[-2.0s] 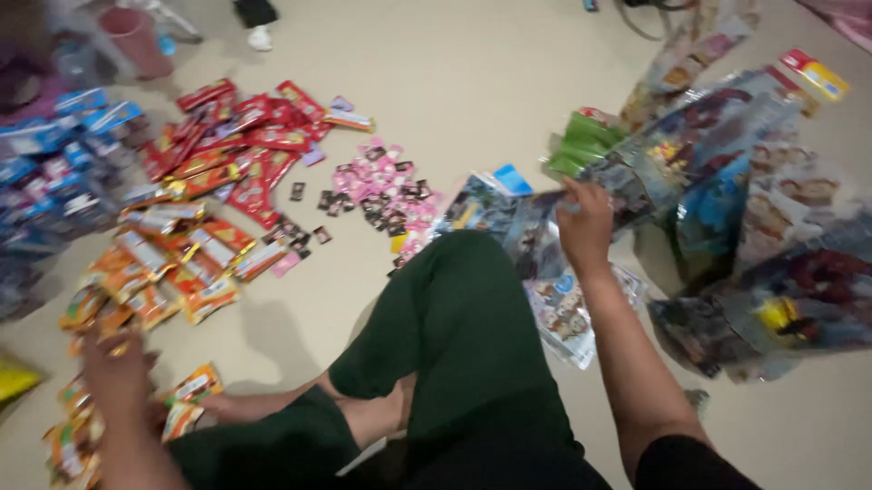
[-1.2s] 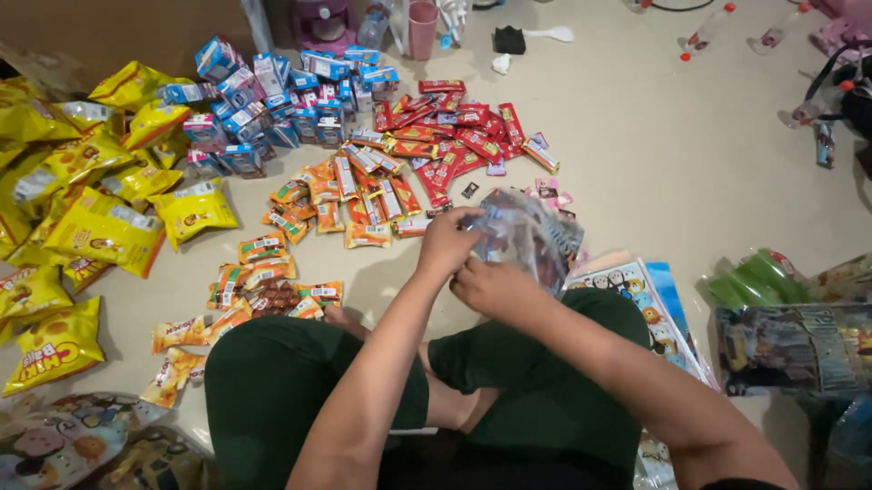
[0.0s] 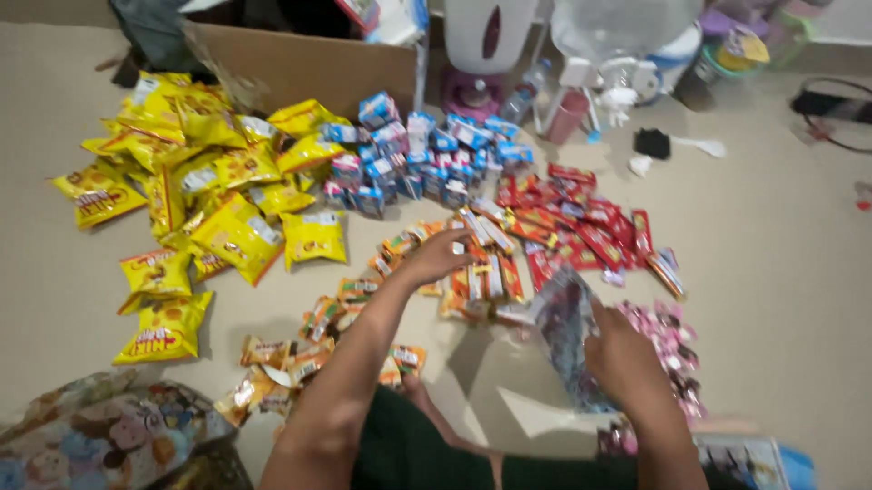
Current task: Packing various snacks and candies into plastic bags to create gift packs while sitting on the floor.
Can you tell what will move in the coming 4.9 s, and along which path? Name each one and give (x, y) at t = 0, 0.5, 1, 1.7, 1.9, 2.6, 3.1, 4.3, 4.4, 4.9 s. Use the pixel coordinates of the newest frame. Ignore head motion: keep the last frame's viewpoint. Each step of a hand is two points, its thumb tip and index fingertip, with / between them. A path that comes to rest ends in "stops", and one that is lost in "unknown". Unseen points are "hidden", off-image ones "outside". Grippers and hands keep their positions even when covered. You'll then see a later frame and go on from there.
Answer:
Spider-Man plastic gift bag: (572, 340) (563, 316) (556, 320) (593, 328) (570, 321) (643, 329) (616, 336) (648, 314) (640, 313) (633, 315)
small blue and pink milk carton: hidden (387, 141) (447, 168) hidden hidden hidden hidden hidden hidden hidden
yellow Chiki snack bag: (315, 237) (315, 237) (315, 237) (315, 237) (315, 237) (315, 237) (308, 237) (601, 365) (601, 375) (569, 347)
left hand: (476, 257)/(475, 233) (392, 155)/(375, 133) (452, 178)/(432, 142) (559, 343)/(558, 323) (577, 348)/(575, 329) (293, 264)/(288, 258) (305, 247)/(271, 249) (612, 430)/(538, 358) (607, 436)/(542, 370) (553, 392)/(516, 349)
right hand: (594, 340)/(589, 298) (590, 329)/(598, 292) (594, 327)/(586, 296) (572, 372)/(574, 304) (594, 371)/(600, 302) (684, 365)/(712, 294) (640, 363)/(637, 306) (630, 395)/(685, 307) (641, 396)/(683, 303) (621, 407)/(679, 308)

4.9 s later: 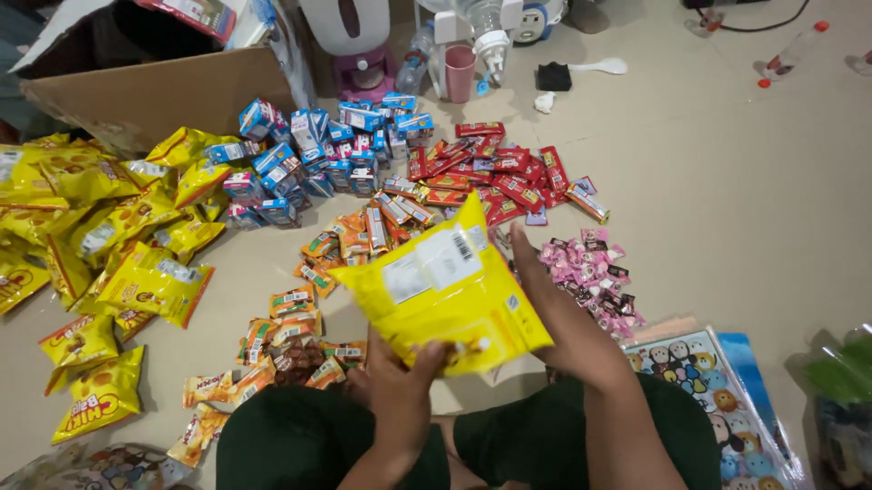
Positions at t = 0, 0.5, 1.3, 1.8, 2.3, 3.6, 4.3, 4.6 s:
Spider-Man plastic gift bag: (503, 249) (497, 253) (479, 298) (507, 279) (484, 361) (508, 314) (472, 318) (476, 335)
yellow Chiki snack bag: (443, 297) (453, 324) (481, 305) (511, 271) (468, 339) (493, 313) (454, 313) (457, 345)
left hand: (439, 343)/(405, 313) (472, 370)/(408, 347) (465, 333)/(443, 302) (454, 280)/(443, 295) (450, 297)/(423, 332) (483, 293)/(467, 333) (429, 298)/(414, 318) (432, 333)/(431, 310)
right hand: (499, 339)/(520, 232) (512, 297)/(525, 219) (516, 291)/(505, 249) (562, 227)/(581, 195) (588, 235)/(586, 225) (619, 226)/(608, 218) (534, 278)/(523, 281) (510, 334)/(513, 322)

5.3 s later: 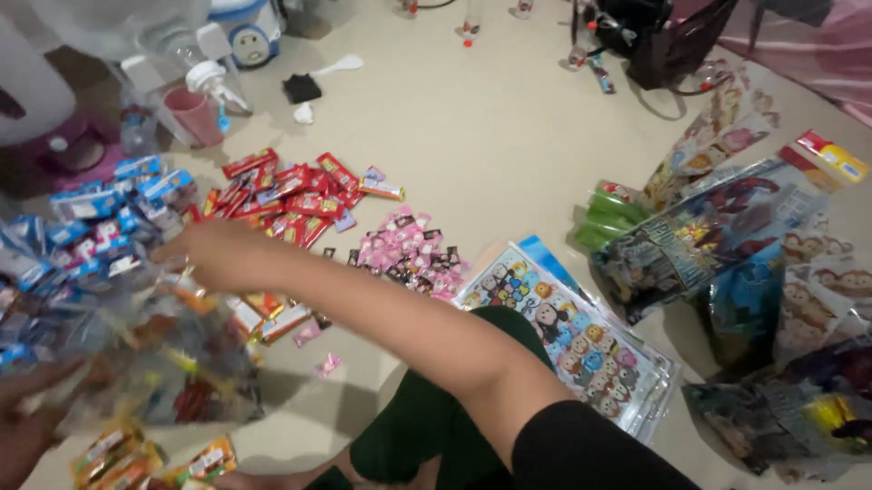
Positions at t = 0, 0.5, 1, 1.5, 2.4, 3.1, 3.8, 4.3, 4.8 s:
Spider-Man plastic gift bag: (163, 357) (210, 331) (255, 352) (258, 346) (255, 382) (255, 366) (240, 314) (240, 311) (236, 322)
yellow Chiki snack bag: (177, 365) (179, 346) hidden hidden hidden hidden (208, 334) (202, 336) (191, 344)
left hand: (92, 394)/(88, 354) (195, 369)/(169, 311) (233, 400)/(207, 320) (245, 388)/(204, 311) (255, 417)/(218, 331) (240, 394)/(212, 310) (265, 354)/(259, 351) (262, 358)/(246, 355) (238, 365)/(229, 366)
right hand: (185, 273)/(162, 269) (375, 346)/(376, 335) (340, 304)/(344, 299) (289, 299)/(280, 271) (329, 261)/(326, 255) (296, 358)/(290, 360) (343, 202)/(338, 204) (347, 223)/(355, 210) (349, 234)/(357, 237)

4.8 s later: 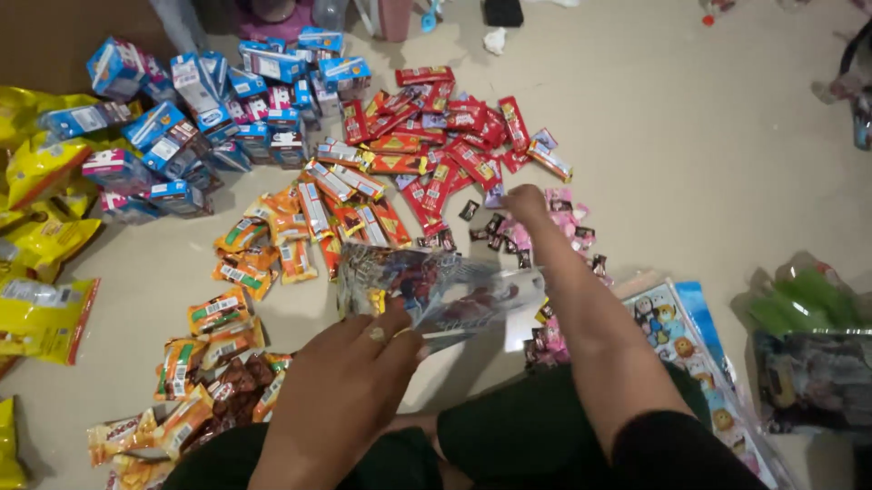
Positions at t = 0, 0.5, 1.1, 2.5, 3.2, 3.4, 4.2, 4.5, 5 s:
Spider-Man plastic gift bag: (433, 297) (420, 295) (423, 317) (409, 348) (463, 314) (449, 298) (452, 322) (432, 431) (408, 462)
yellow Chiki snack bag: (381, 302) (377, 299) hidden (408, 326) hidden hidden (442, 334) (431, 370) (416, 422)
red snack bar with purple candy sachet: hidden (517, 166) (553, 312) hidden hidden hidden hidden hidden hidden
left hand: (425, 350)/(412, 345) (399, 353)/(414, 323) (434, 365)/(404, 309) (329, 337)/(369, 287) (380, 302)/(393, 235) (348, 302)/(378, 233) (397, 315)/(408, 243) (231, 261)/(212, 225) (238, 405)/(226, 374)
right hand: (497, 197)/(504, 204) (516, 181)/(529, 172) (602, 337)/(612, 284) (429, 276)/(426, 261) (500, 245)/(483, 249) (506, 234)/(498, 252) (490, 310)/(468, 281) (467, 300)/(455, 258) outside

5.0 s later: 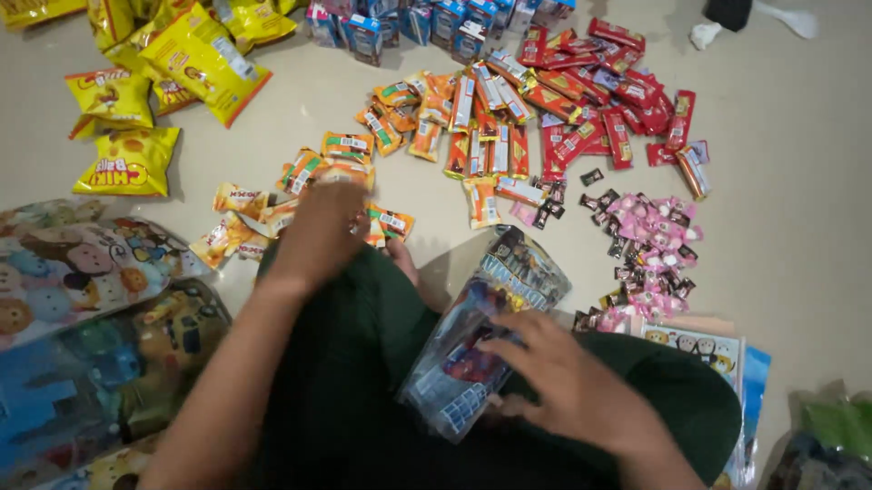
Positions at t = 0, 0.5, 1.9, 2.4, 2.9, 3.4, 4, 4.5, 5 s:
Spider-Man plastic gift bag: (484, 327) (540, 250) (576, 226) (604, 237) (604, 232) (601, 229) (608, 235) (603, 239) (673, 232)
yellow Chiki snack bag: (507, 299) hidden (563, 222) hidden hidden hidden hidden (603, 235) (656, 246)
orange snack packet: hidden hidden (479, 57) (624, 183) (596, 191) (589, 191) (556, 171) (607, 226) (646, 227)
left hand: (365, 217)/(367, 189) (460, 271)/(453, 223) (498, 95)/outside (625, 200)/(568, 115) (591, 211)/(541, 155) (597, 206)/(565, 163) (578, 182)/(541, 153) (562, 198)/(558, 192) (618, 175)/(646, 145)
right hand: (508, 400)/(486, 348) (572, 259)/(575, 256) (638, 210)/(702, 164) (660, 215)/(741, 168) (659, 214)/(748, 165) (664, 222)/(752, 165) (666, 227)/(726, 172) (670, 232)/(710, 183) (755, 233)/(819, 187)

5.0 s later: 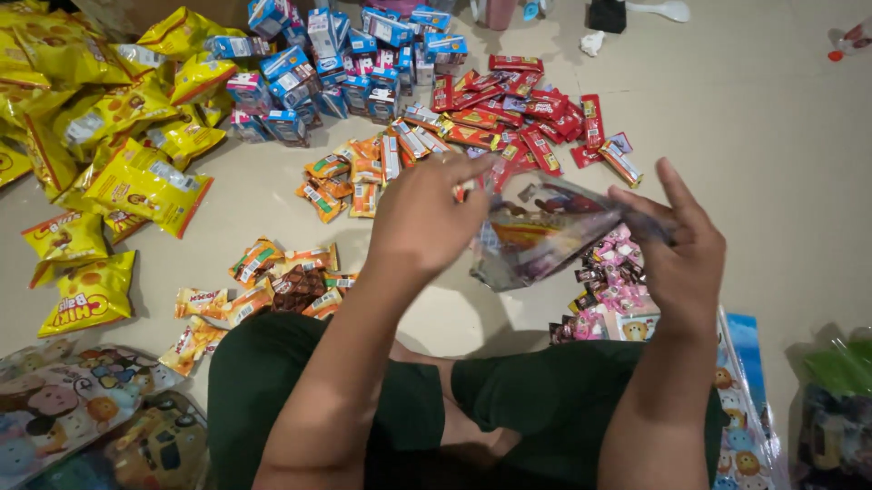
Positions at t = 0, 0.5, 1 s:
Spider-Man plastic gift bag: (552, 231) (539, 210) (540, 207)
orange snack packet: (525, 233) (541, 234) (546, 219)
orange and gold wafer bar: hidden (394, 200) (390, 179)
left hand: (475, 195)/(499, 162) (395, 197)/(388, 203) (395, 186)/(385, 186)
right hand: (622, 213)/(657, 159) (604, 198)/(629, 141) (606, 204)/(628, 145)

